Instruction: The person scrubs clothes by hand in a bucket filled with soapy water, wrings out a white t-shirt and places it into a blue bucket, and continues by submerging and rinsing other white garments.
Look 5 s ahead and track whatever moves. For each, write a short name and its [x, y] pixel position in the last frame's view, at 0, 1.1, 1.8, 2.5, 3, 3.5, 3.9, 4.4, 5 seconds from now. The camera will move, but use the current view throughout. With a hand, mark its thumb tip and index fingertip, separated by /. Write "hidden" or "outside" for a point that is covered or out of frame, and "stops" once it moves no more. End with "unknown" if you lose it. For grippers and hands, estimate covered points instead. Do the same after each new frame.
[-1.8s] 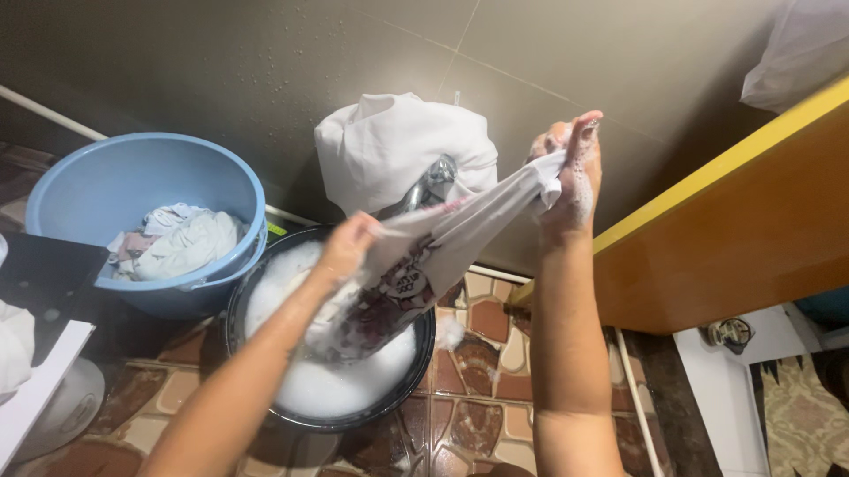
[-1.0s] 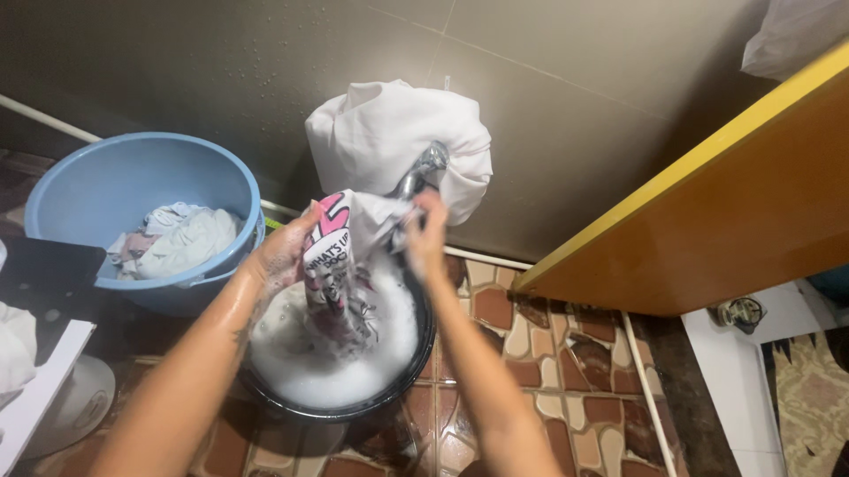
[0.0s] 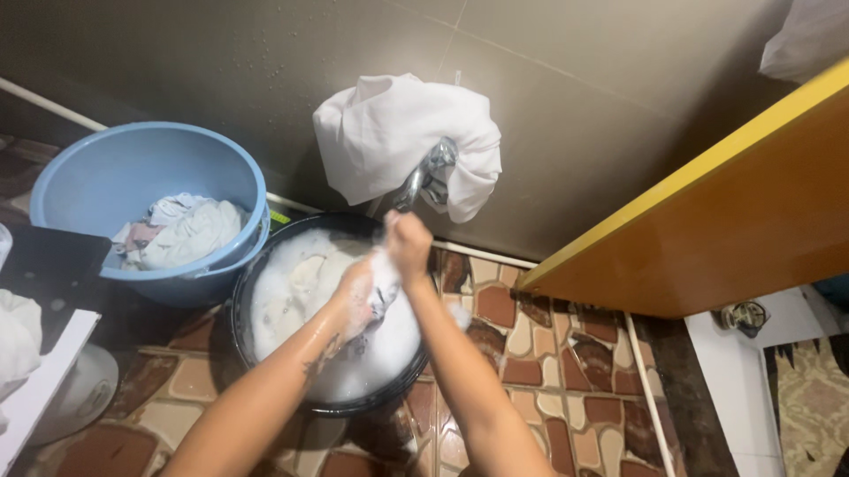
white printed t-shirt: [379, 291] [372, 289] [365, 276] [363, 295] [354, 313] [373, 290] [353, 279] [342, 267] [352, 286]
left hand: [380, 251]/[391, 260] [368, 239]/[377, 246] [365, 266]/[377, 265] [372, 247]/[376, 252] [373, 248]/[377, 255] [372, 306]/[379, 283] [347, 225]/[366, 222] [336, 220]/[347, 224] [366, 245]/[365, 239]
right hand: [388, 218]/[395, 232] [374, 232]/[381, 241] [413, 205]/[409, 207] [374, 228]/[376, 239] [371, 239]/[375, 244] [408, 199]/[409, 219] [425, 237]/[410, 245] [390, 248]/[375, 249] [379, 246]/[380, 243]

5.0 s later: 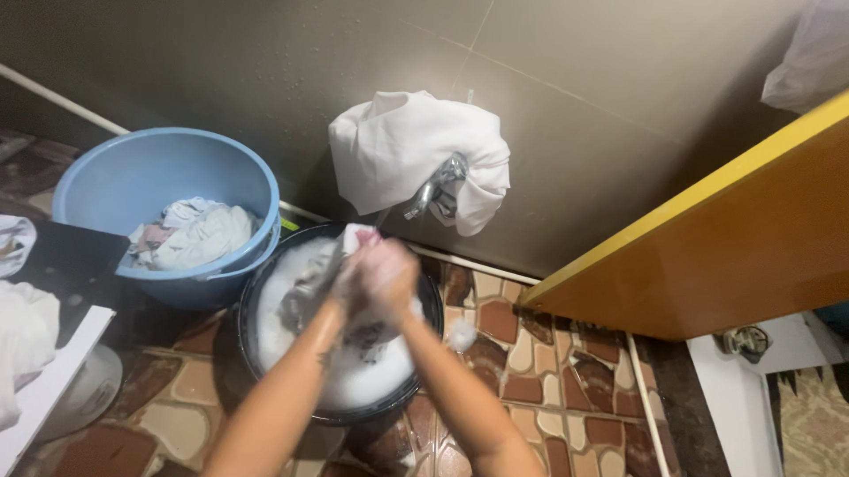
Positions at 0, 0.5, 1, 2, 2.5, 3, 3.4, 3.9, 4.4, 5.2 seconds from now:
white printed t-shirt: [361, 285] [373, 300] [375, 263] [383, 268] [379, 267] [384, 272] [370, 274] [382, 271] [383, 294] [384, 295]
left hand: [377, 246]/[376, 241] [388, 243]/[390, 243] [328, 213]/[351, 215] [379, 252]/[372, 227] [330, 219]/[336, 217] [368, 248]/[376, 245] [317, 244]/[312, 245] [358, 234]/[361, 236] [385, 227]/[396, 246] [382, 235]/[387, 253]
right hand: [391, 247]/[392, 244] [390, 247]/[387, 250] [463, 219]/[455, 219] [451, 228]/[439, 226] [447, 237]/[450, 197] [440, 238]/[440, 207] [438, 232]/[433, 229] [442, 227]/[436, 229] [405, 213]/[411, 220] [401, 233]/[406, 236]

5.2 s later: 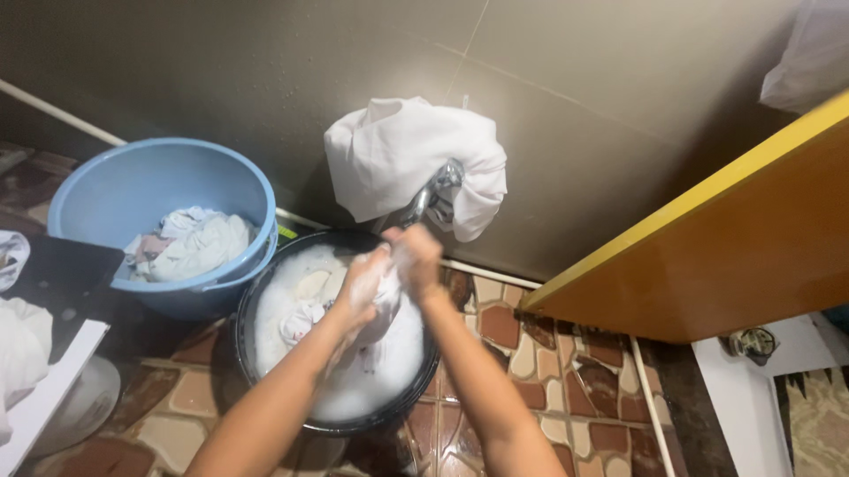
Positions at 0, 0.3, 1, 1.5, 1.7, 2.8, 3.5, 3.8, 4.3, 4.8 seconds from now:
white printed t-shirt: [379, 305] [383, 293] [372, 320] [377, 288] [377, 290] [354, 320] [371, 290] [383, 295] [369, 303] [377, 281]
left hand: [376, 245]/[382, 263] [369, 240]/[371, 268] [392, 252]/[401, 257] [349, 234]/[357, 262] [351, 226]/[351, 258] [389, 253]/[391, 270] [321, 219]/[326, 249] [373, 244]/[361, 239] [385, 238]/[401, 254] [368, 234]/[379, 234]
right hand: [395, 242]/[399, 246] [427, 232]/[425, 235] [388, 246]/[386, 242] [435, 231]/[432, 225] [455, 225]/[448, 231] [378, 260]/[385, 272] [441, 230]/[446, 245] [442, 222]/[434, 232] [412, 242]/[423, 231] [424, 241]/[424, 242]

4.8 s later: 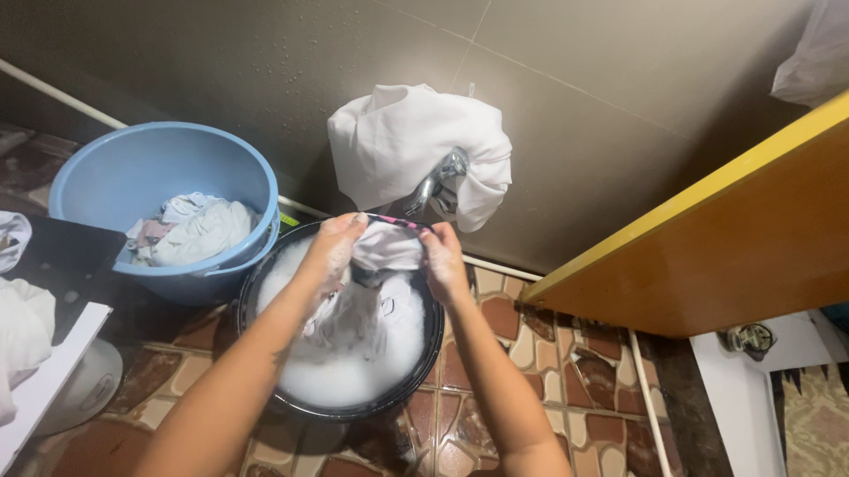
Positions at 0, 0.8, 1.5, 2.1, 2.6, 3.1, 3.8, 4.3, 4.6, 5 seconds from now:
white printed t-shirt: [378, 272] [371, 298] [374, 298] [348, 198] [389, 281] [405, 267] [416, 250] [434, 198] [408, 227] [418, 238]
left hand: [369, 224]/[380, 224] [378, 236]/[388, 243] [369, 228]/[385, 246] [253, 39]/[292, 91] [393, 309]/[373, 222] [398, 275]/[396, 255] [365, 305]/[365, 293] [364, 318]/[354, 286] [397, 312]/[355, 236] [363, 249]/[354, 227]
right hand: [425, 232]/[425, 233] [402, 242]/[404, 237] [374, 244]/[391, 237] [371, 295]/[374, 287] [395, 264]/[395, 238] [425, 255]/[422, 217] [451, 212]/[453, 184] [487, 158]/[486, 109] [428, 199]/[425, 156] [477, 232]/[477, 211]

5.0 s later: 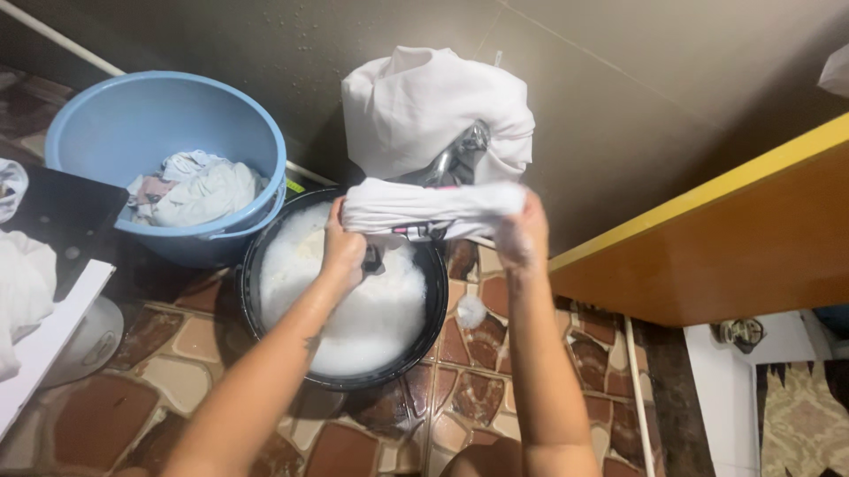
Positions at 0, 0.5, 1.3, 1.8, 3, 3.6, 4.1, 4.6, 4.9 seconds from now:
white printed t-shirt: [427, 209] [380, 224] [381, 244] [377, 241] [385, 258] [353, 212] outside outside hidden
left hand: [369, 217]/[360, 193] [366, 215]/[381, 205] [370, 206]/[382, 209] [350, 214]/[348, 205] [391, 250]/[392, 229] [366, 228]/[326, 183] outside [77, 224]/outside [318, 307]/[318, 257]
right hand: [490, 206]/[491, 185] [377, 266]/[421, 196] [375, 248]/[389, 228] [386, 245]/[389, 213] [377, 282]/[387, 270] [385, 288]/[392, 249] [407, 294]/[410, 281] [416, 310]/[418, 293] [428, 322]/[436, 298]

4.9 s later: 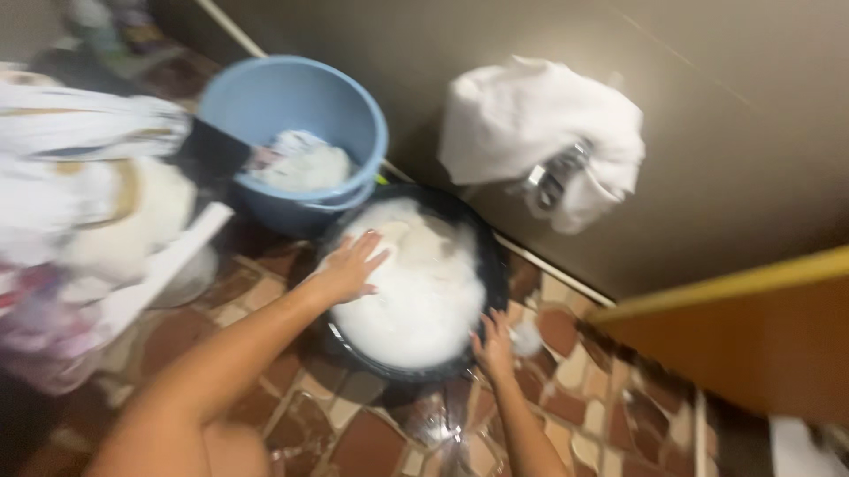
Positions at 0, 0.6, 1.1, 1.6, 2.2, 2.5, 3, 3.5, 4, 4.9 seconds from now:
cream-colored garment: [422, 246] [422, 246] [422, 246] [422, 246] [422, 246] [422, 246] [430, 262] [478, 220] [485, 199] [427, 277]
left hand: [373, 289]/[384, 244] [317, 259]/[316, 225] [323, 257]/[316, 235] [329, 267]/[318, 246] [332, 267]/[319, 249] [333, 266]/[319, 250] [335, 264]/[319, 249] [338, 266]/[322, 249] [338, 261]/[324, 244] [334, 258]/[319, 241]
right hand: [470, 333]/[483, 312] [476, 337]/[509, 313] [474, 339]/[509, 321] [470, 348]/[502, 337] [468, 348]/[492, 330] [432, 323]/[442, 301] [428, 329]/[440, 326] [571, 251]/[570, 225] [571, 213]/[574, 189] [417, 333]/[404, 318]

